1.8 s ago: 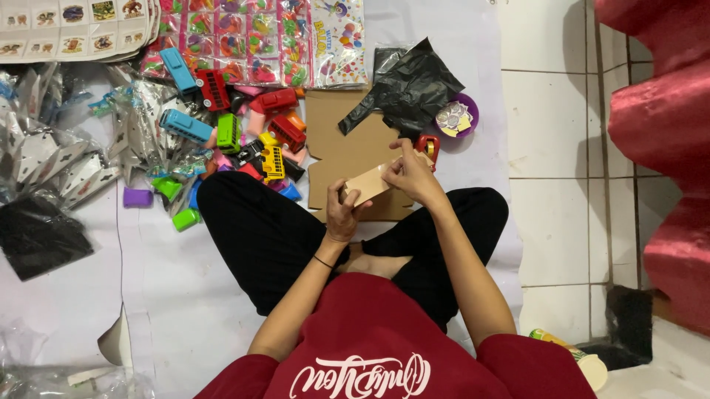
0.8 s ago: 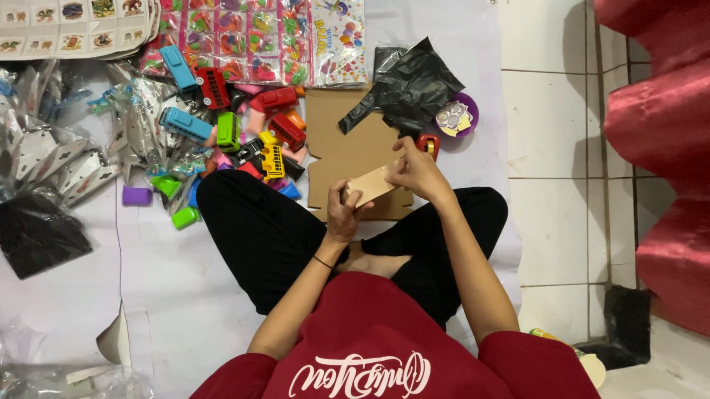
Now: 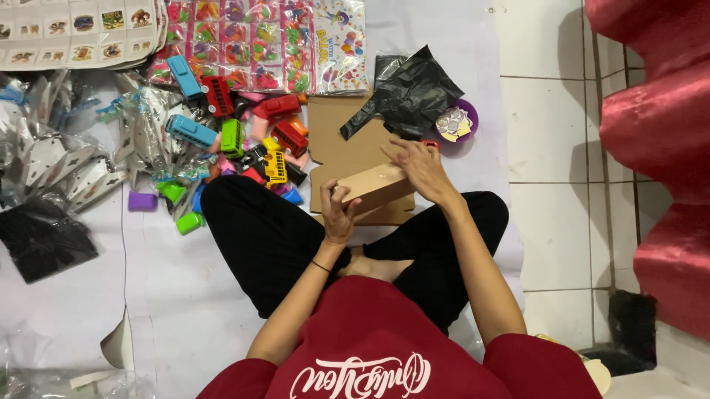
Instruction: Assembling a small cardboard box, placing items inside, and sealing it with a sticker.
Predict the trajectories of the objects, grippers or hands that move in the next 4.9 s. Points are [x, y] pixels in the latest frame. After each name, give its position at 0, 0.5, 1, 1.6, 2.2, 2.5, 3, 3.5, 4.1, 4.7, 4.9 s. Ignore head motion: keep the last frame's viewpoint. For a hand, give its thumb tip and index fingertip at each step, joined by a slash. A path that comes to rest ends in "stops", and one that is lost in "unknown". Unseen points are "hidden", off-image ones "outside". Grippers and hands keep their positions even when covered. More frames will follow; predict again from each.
small brown cardboard box: [375, 187] [377, 194] [369, 186] [368, 173] [376, 206] [364, 189] [360, 180] [368, 177] [375, 183] stops
small sticker with round logo: hidden hidden hidden hidden hidden hidden hidden [448, 119] [414, 175] [382, 184] [385, 183]
left hand: [358, 201]/[348, 191] [344, 171]/[338, 165] [325, 156]/[321, 154] [332, 154]/[313, 158] [363, 166]/[348, 159] [338, 162]/[307, 171] [336, 188]/[304, 195] [346, 188]/[323, 195] [389, 172]/[389, 164] [375, 192]/[384, 190] [390, 201]/[389, 188]
right hand: [399, 157]/[379, 151] [404, 151]/[393, 157] [411, 148]/[404, 132] [412, 154]/[413, 148] [366, 163]/[364, 158] [403, 120]/[398, 118] [439, 128]/[443, 113] [446, 115]/[445, 107] [413, 177]/[419, 154] [378, 200]/[386, 187] [397, 192]/[393, 182]

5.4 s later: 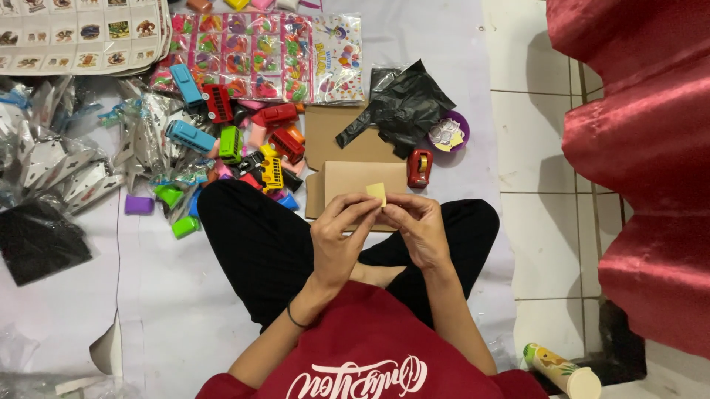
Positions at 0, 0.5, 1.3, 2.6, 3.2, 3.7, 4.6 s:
small sticker with round logo: [376, 194] [382, 197] [381, 204] [382, 210] stops
left hand: [378, 208]/[381, 201] [379, 210]/[380, 202] [382, 215]/[384, 211] [383, 222]/[382, 213] [390, 226]/[384, 211] [388, 223]/[388, 213] [386, 230]/[394, 220]
right hand: [383, 208]/[383, 195] [381, 210]/[386, 198] [381, 220]/[386, 204] [383, 224]/[385, 209] [392, 222]/[389, 211] [394, 224]/[389, 213] [391, 232]/[390, 220]

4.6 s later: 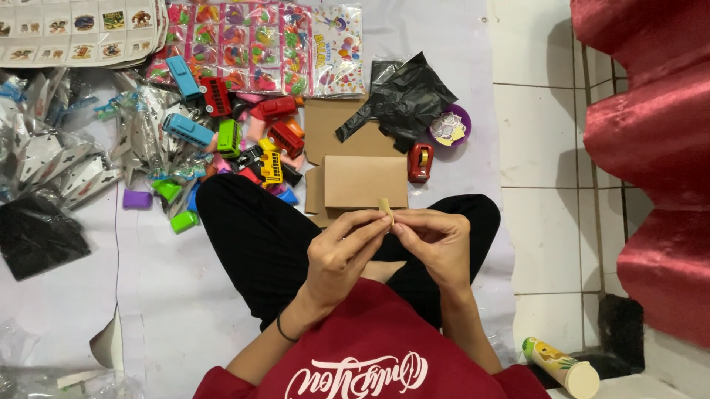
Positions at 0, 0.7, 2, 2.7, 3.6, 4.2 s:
small sticker with round logo: [385, 208] [385, 210] [383, 207] [384, 209] [389, 212] [390, 227]
right hand: [390, 228]/[389, 216] [389, 228]/[388, 217] [394, 220]/[390, 210] [395, 225]/[391, 215] [389, 228]/[394, 217] [394, 228]/[404, 207]

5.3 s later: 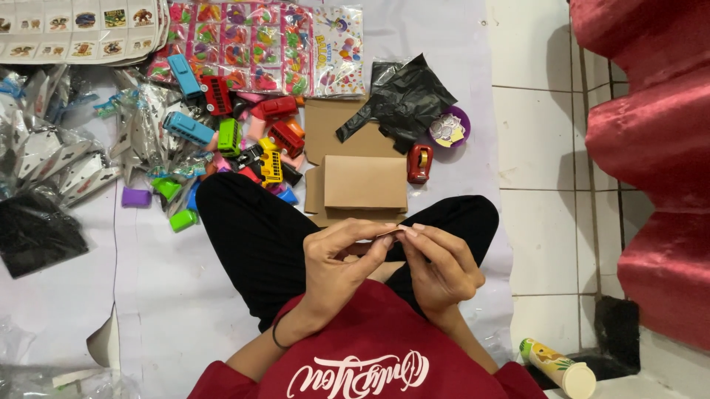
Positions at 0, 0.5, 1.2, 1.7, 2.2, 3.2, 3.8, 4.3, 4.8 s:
right hand: [401, 226]/[408, 230] [402, 227]/[411, 233] [402, 227]/[410, 235] [404, 226]/[411, 234] [404, 227]/[412, 235] [403, 227]/[412, 235] [401, 223]/[408, 230] [400, 221]/[410, 223] [401, 208]/[404, 212]

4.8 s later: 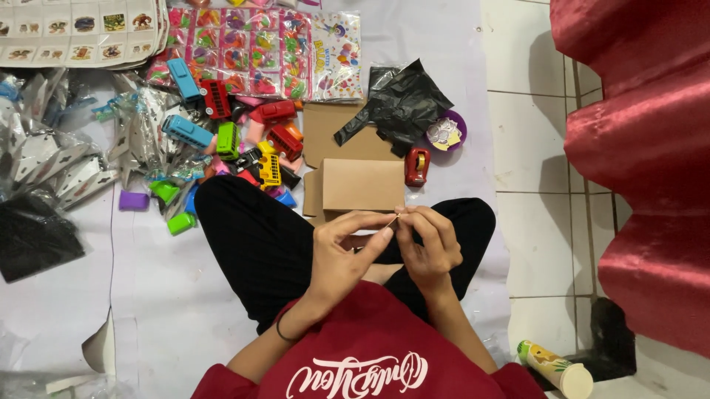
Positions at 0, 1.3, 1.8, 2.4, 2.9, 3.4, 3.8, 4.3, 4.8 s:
small sticker with round logo: [392, 222] [371, 185] [368, 180] [366, 184] [364, 184] [368, 183] [370, 178] [400, 210] [395, 213]
yellow sticker backing paper: hidden [337, 199] [353, 195] [372, 214] [372, 215] [365, 211] [361, 208] [337, 207] [333, 209]
left hand: [392, 229]/[395, 216] [332, 193]/[338, 196] [357, 199]/[355, 190] [366, 211]/[365, 208] [367, 214]/[365, 210] [360, 214]/[359, 204] [361, 209]/[361, 202] [391, 221]/[350, 212] [385, 210]/[352, 214]
right hand: [399, 208]/[402, 212] [370, 185]/[374, 177] [367, 177]/[369, 175] [364, 180]/[368, 177] [364, 180]/[367, 178] [368, 182]/[369, 181] [372, 173]/[375, 173] [408, 205]/[406, 199] [403, 218]/[407, 204]

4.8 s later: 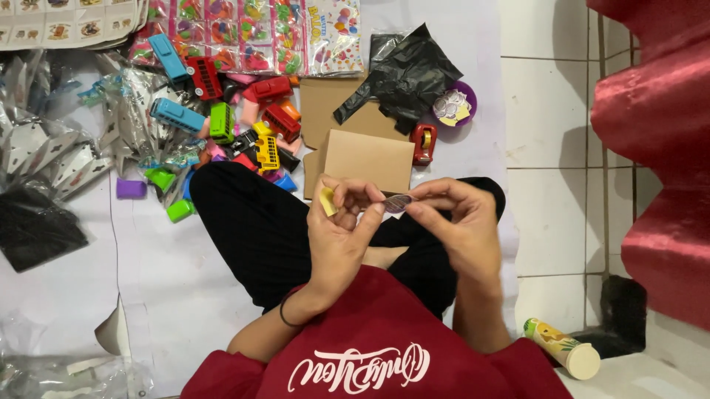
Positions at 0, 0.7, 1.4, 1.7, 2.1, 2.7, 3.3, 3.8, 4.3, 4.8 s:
small sticker with round logo: [396, 203] [376, 190] [392, 152] [372, 160] stops
yellow sticker backing paper: [327, 202] [364, 187] [368, 187] [371, 188] stops
left hand: [385, 201]/[348, 207] [378, 200]/[373, 182] [367, 194]/[367, 173] [364, 181]/[365, 180] stops
right hand: [405, 208]/[409, 192] [377, 190]/[380, 176] [394, 151]/[400, 146] [375, 156]/[391, 149] [375, 156]/[393, 150] [373, 158]/[389, 154] [375, 159]/[391, 155] [376, 158]/[390, 154] [382, 155]/[396, 151] [372, 163]/[388, 156]

